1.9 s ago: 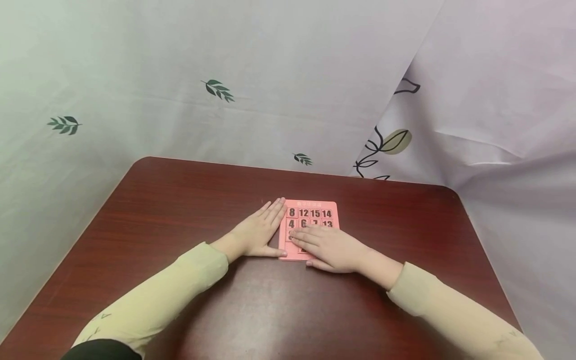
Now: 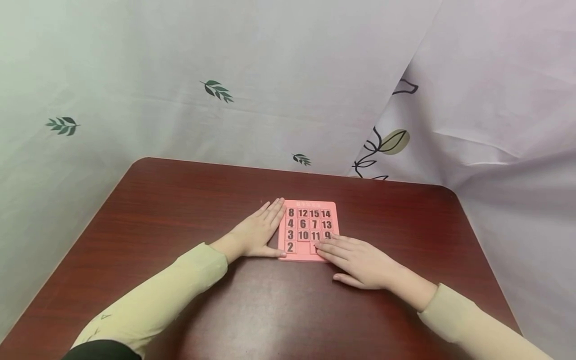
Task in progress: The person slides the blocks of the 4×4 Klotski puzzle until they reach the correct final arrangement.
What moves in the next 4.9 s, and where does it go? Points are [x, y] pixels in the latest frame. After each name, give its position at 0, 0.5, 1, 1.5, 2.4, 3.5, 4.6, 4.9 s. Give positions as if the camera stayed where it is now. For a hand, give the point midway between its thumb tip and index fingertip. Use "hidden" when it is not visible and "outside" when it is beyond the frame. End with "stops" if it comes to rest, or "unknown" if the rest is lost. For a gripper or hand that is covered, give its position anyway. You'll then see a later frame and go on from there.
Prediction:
pink number 1 tile: [316, 248] [304, 248] stops
pink number 5 tile: hidden hidden [329, 248] [325, 248] [317, 248] stops
pink number 9 tile: [328, 236] [328, 236] [328, 236] [328, 236] [328, 236] [329, 248] stops
pink number 13 tile: [327, 225] [327, 225] [327, 225] [327, 225] [327, 225] [327, 226] [328, 237] [328, 237]
right hand: [321, 267] [309, 267] [327, 266] [330, 267] [330, 252] [331, 238] [329, 226] [326, 231]

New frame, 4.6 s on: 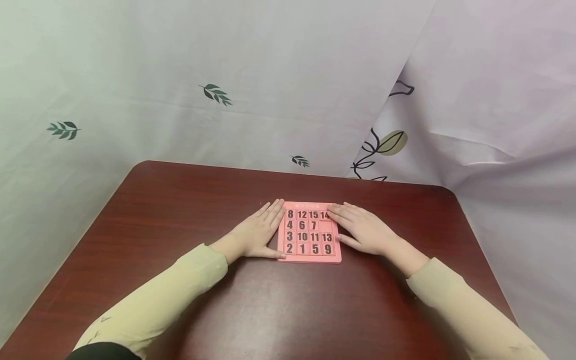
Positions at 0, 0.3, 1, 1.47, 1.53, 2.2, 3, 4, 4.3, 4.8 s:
pink number 14 tile: [325, 215] [325, 216] [326, 226] stops
pink number 15 tile: [313, 215] [313, 215] [313, 215] [315, 215] [315, 215] [326, 215] hidden hidden hidden [326, 215]
pink number 12 tile: [302, 215] [302, 215] [302, 215] [302, 215] [302, 215] [302, 215] [314, 214] hidden hidden hidden
pink number 8 tile: [291, 214] [291, 214] [291, 214] [291, 214] [291, 214] [291, 214] [291, 214] [296, 213] [303, 213] [303, 214]
right hand: [328, 227] [326, 232] [328, 244] [314, 229] [314, 229] [323, 229] [312, 227] [292, 227] [300, 228] [294, 239]

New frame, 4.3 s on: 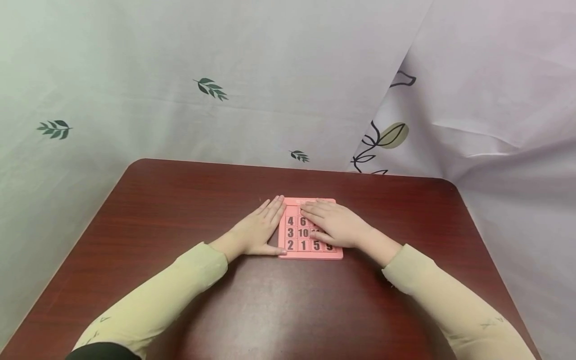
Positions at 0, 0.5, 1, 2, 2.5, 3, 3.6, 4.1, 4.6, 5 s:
pink number 3 tile: [291, 233] [291, 233] [291, 233] [290, 231] [290, 222] stops
pink number 2 tile: [291, 245] [291, 245] [291, 245] [291, 245] [291, 245] [291, 246] [290, 233] stops
right hand: [300, 225] [294, 236] [291, 230] [290, 250] [289, 241] [292, 266] [291, 253] [309, 263] [306, 264] [301, 264]

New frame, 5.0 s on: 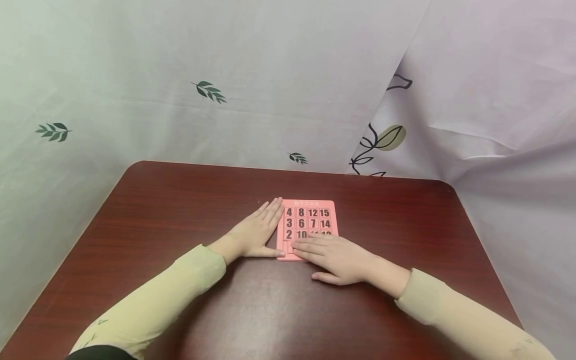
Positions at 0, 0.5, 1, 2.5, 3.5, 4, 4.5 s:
pink number 5 tile: hidden hidden [314, 247] [302, 247] stops
pink number 13 tile: [326, 236] [326, 236] [326, 236] [326, 236] [328, 248] stops
right hand: [299, 266] [307, 263] [323, 265] [323, 267] [332, 266] [330, 247] [329, 251]

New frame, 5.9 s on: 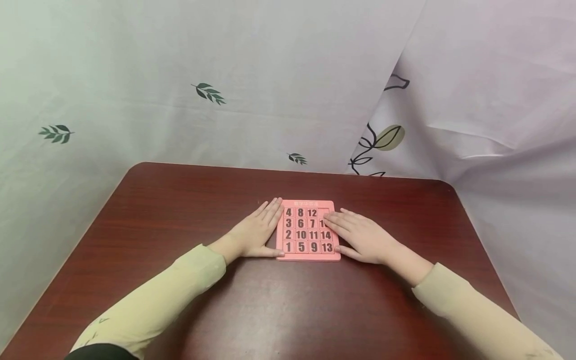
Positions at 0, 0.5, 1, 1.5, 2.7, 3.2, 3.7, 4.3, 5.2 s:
pink number 4 tile: [289, 212] [289, 212] [289, 212] [289, 212] [289, 212] [291, 212] [302, 213] stops
pink number 12 tile: [312, 213] [313, 213] [324, 213] hidden hidden hidden hidden hidden [326, 213]
pink number 8 tile: [301, 212] [301, 212] [301, 212] [301, 212] [314, 212] hidden hidden hidden [314, 212]
right hand: [325, 236] [309, 227] [323, 227] [301, 225] [310, 226] [290, 226] [301, 227] [293, 231] [293, 250]

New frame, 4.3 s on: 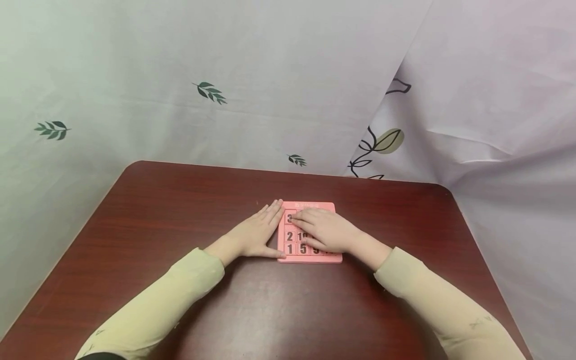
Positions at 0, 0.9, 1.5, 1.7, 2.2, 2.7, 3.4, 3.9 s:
pink number 2 tile: [290, 237] [291, 233] [290, 224] stops
pink number 1 tile: [290, 250] [290, 250] [290, 250] [291, 248] [291, 237] stops
right hand: [292, 232] [293, 251] [291, 251] [292, 264] [291, 252] [307, 264] [305, 267] [302, 266]

